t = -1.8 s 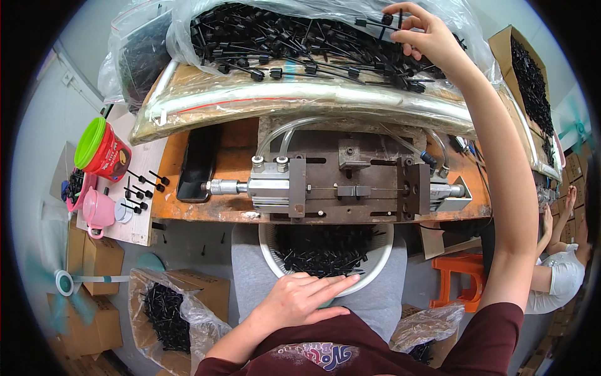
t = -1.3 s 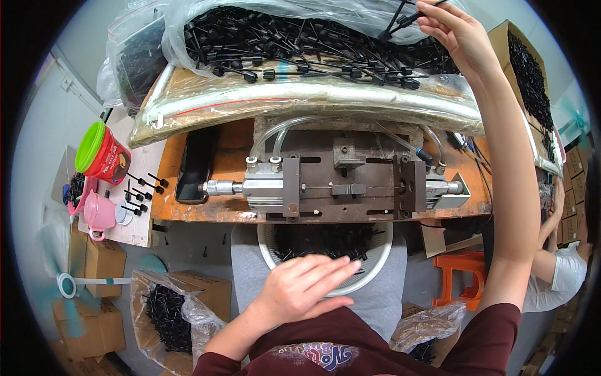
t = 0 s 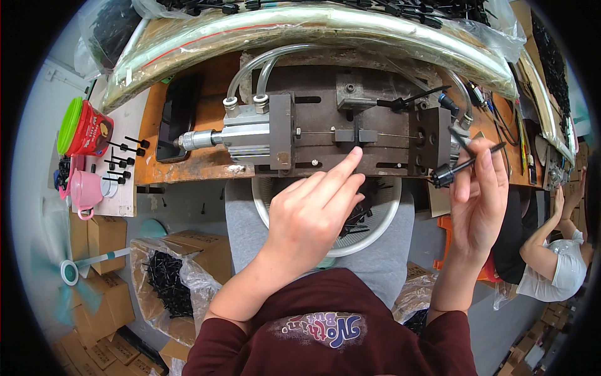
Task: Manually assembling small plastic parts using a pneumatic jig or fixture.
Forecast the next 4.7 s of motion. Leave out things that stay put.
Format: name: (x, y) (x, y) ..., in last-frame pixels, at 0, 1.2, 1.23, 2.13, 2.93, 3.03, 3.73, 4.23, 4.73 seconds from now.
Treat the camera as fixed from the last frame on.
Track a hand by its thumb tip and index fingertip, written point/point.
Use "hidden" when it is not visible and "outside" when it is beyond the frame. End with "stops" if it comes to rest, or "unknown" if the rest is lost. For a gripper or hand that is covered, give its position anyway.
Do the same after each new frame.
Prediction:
black plastic stem with cap: (410, 100) (410, 100) (410, 100) (410, 100) (399, 102) (399, 89) (348, 133) (357, 131) (359, 130)
small bunch of black plastic stems: (462, 164) (474, 197) (474, 191) (359, 141) hidden hidden hidden hidden hidden
left hand: (355, 200)/(356, 180) (358, 195)/(357, 175) (359, 194)/(358, 175) (358, 271)/(355, 247) (357, 280)/(352, 259) (355, 265)/(352, 243) (351, 199)/(352, 180) (356, 190)/(358, 174) (357, 190)/(358, 175)
right hand: (481, 153)/(466, 140) (463, 202)/(463, 160) (472, 207)/(468, 157) (361, 198)/(358, 177) (421, 99)/(424, 100) (418, 100)/(420, 97) (345, 1)/outside (356, 5)/outside outside

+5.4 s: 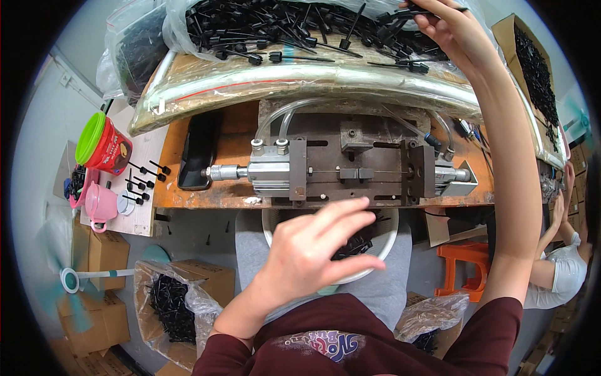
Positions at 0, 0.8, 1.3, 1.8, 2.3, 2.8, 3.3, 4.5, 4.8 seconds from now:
bunch of black plastic stems: (413, 13) (418, 210) (423, 214) (408, 225) (391, 223) (347, 226) (335, 230) (340, 253) (365, 243)
black plastic stem with cap: hidden (347, 212) (357, 175) (358, 177) hidden hidden hidden hidden hidden
black plastic stem with cap: hidden hidden hidden hidden hidden hidden hidden (369, 199) (358, 177)
black plastic stem with cap: hidden hidden hidden hidden hidden hidden hidden (395, 220) (439, 215)
left hand: (367, 251)/(366, 219) (332, 234)/(335, 199) (355, 224)/(359, 207) (378, 231)/(373, 196) (381, 243)/(383, 204) (350, 231)/(362, 224) (366, 253)/(356, 218) (356, 246)/(366, 219) (345, 230)/(357, 210)
right hand: outside (409, 209)/(402, 204) (437, 197)/(424, 200) (419, 209)/(407, 209) (406, 213)/(396, 202) (408, 206)/(411, 189) (358, 223)/(369, 199) (387, 201)/(393, 181) (439, 217)/(415, 240)

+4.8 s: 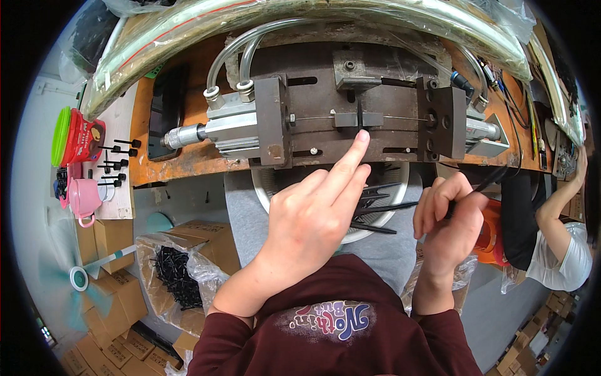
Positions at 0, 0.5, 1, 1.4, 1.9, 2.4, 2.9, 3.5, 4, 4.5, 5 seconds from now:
bunch of black plastic stems: (371, 211) (378, 197) (322, 204) (271, 201) (307, 202) (261, 204) (288, 200) (275, 199) (297, 204) (312, 185) (348, 183)
black plastic stem with cap: (474, 191) (467, 168) (400, 179) (359, 119) (357, 139) hidden hidden hidden hidden hidden hidden
black plastic stem with cap: hidden hidden hidden hidden hidden hidden hidden (360, 128) (356, 139) hidden hidden
black plastic stem with cap: hidden hidden hidden hidden hidden hidden hidden hidden hidden (373, 152) (361, 112)
left hand: (345, 194)/(361, 169) (354, 182)/(359, 159) (346, 217)/(353, 196) (288, 185)/(320, 186) (333, 198)/(360, 179) (267, 183)/(309, 190) (311, 182)/(357, 165) (308, 192)/(336, 174) (211, 175)/(341, 168) (342, 227)/(332, 151) (327, 239)/(331, 185)
right hand: (471, 191)/(435, 213) (471, 196)/(482, 163) (393, 196)/(407, 171) (371, 180)/(368, 161) (366, 234)/(357, 212) (370, 179)/(370, 161) (361, 248)/(346, 225) (369, 179)/(371, 165) (361, 237)/(353, 222) (374, 199)/(376, 180) (374, 183)/(370, 160)

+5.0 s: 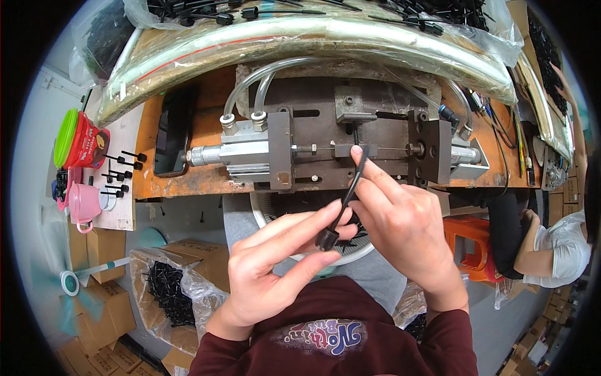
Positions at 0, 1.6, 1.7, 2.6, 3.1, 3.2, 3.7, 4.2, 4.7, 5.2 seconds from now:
bunch of black plastic stems: (345, 207) (358, 169) (359, 173) hidden hidden hidden hidden hidden hidden hidden
bunch of black plastic stems: hidden (434, 34) (435, 33) (420, 162) (439, 197) (438, 197) (414, 207) (427, 221) (423, 227) (432, 221)
black plastic stem with cap: hidden hidden hidden (379, 167) (356, 147) (355, 147) (355, 167) hidden hidden hidden
black plastic stem with cap: hidden hidden hidden hidden hidden hidden (393, 185) (356, 156) (356, 153) hidden
left hand: (326, 256)/(331, 209) (363, 226)/(363, 210) (366, 233)/(365, 217) (377, 213)/(384, 194) (353, 204)/(356, 184) (354, 204)/(357, 184) (389, 239)/(393, 220) (356, 213)/(358, 195) (360, 212)/(360, 190) (352, 264)/(369, 250)
right hand: (367, 207)/(364, 186) (428, 37)/(420, 16) (430, 36)/(422, 15) (395, 162)/(395, 129) (428, 204)/(425, 181) (428, 206)/(424, 185) (397, 210)/(395, 184) (430, 205)/(388, 216) (414, 206)/(388, 200) (402, 197)/(386, 183)

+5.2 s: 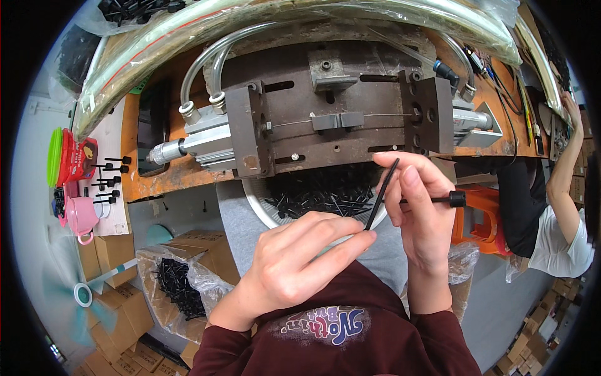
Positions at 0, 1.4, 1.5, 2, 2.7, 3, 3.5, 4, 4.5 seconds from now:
bunch of black plastic stems: (437, 199) (440, 209) (449, 213) (462, 200) (462, 221) (462, 229) (448, 225) stops
black plastic stem with cap: (380, 197) (384, 214) (380, 213) (396, 202) (387, 221) (384, 227) (379, 238) (380, 238) (374, 240)
left hand: (347, 250)/(364, 235) (356, 269)/(362, 256) (354, 266)/(364, 250) (365, 268)/(370, 252) (371, 283)/(370, 275) (357, 277)/(357, 264) (361, 271)/(368, 260) (359, 272)/(373, 257) (351, 268)/(370, 257)
right hand: (398, 172)/(379, 156) (406, 173)/(386, 181) (405, 175)/(388, 183) (419, 166)/(400, 167) (422, 183)/(418, 185) (389, 209)/(387, 191) (402, 215)/(395, 211) (408, 217)/(392, 210) (406, 212)/(392, 205)

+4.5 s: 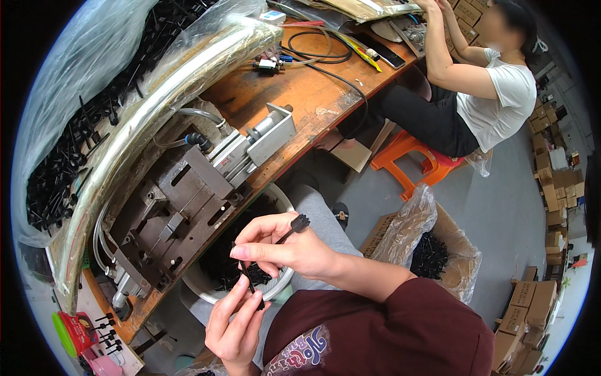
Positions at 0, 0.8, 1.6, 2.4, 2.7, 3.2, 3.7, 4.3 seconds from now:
bunch of black plastic stems: (289, 231) (279, 243) (273, 231) (270, 242) (273, 234) (207, 273) (154, 251) (184, 236)
black plastic stem with cap: (249, 280) (239, 287) (241, 273) (181, 226) (177, 220) (156, 247) hidden hidden
left hand: (265, 305)/(255, 293) (257, 309)/(245, 299) (255, 308)/(246, 295) (214, 260)/(201, 249) (210, 253)/(196, 243) (218, 282)/(177, 250) (184, 281)/(163, 270) (217, 276)/(200, 265)
right hand: (238, 252)/(232, 252) (227, 272)/(225, 264) (231, 249)/(224, 252) (240, 248)/(219, 221) (251, 244)/(226, 217) (187, 239)/(159, 230) (92, 163)/(74, 153) (90, 153)/(77, 141)

